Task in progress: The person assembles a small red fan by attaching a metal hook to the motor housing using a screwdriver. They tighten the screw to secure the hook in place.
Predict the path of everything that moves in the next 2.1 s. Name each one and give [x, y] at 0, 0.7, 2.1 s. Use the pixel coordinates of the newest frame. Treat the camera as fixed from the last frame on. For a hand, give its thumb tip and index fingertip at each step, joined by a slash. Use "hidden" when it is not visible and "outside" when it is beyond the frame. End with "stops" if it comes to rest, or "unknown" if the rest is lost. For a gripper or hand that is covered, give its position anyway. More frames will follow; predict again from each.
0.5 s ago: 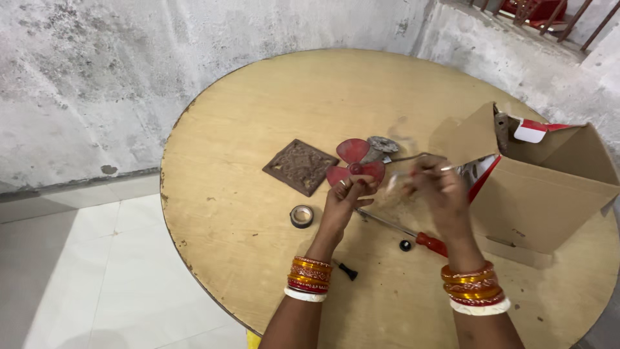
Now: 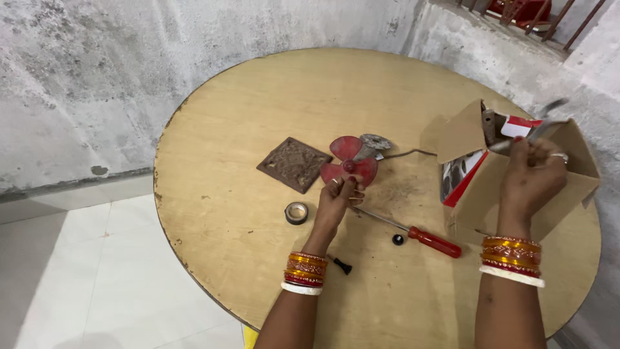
left hand: [351, 180]/[360, 182] [352, 174]/[360, 201] [359, 180]/[363, 215]
right hand: [520, 143]/[529, 147] [403, 163]/[391, 196] [383, 180]/[382, 219]

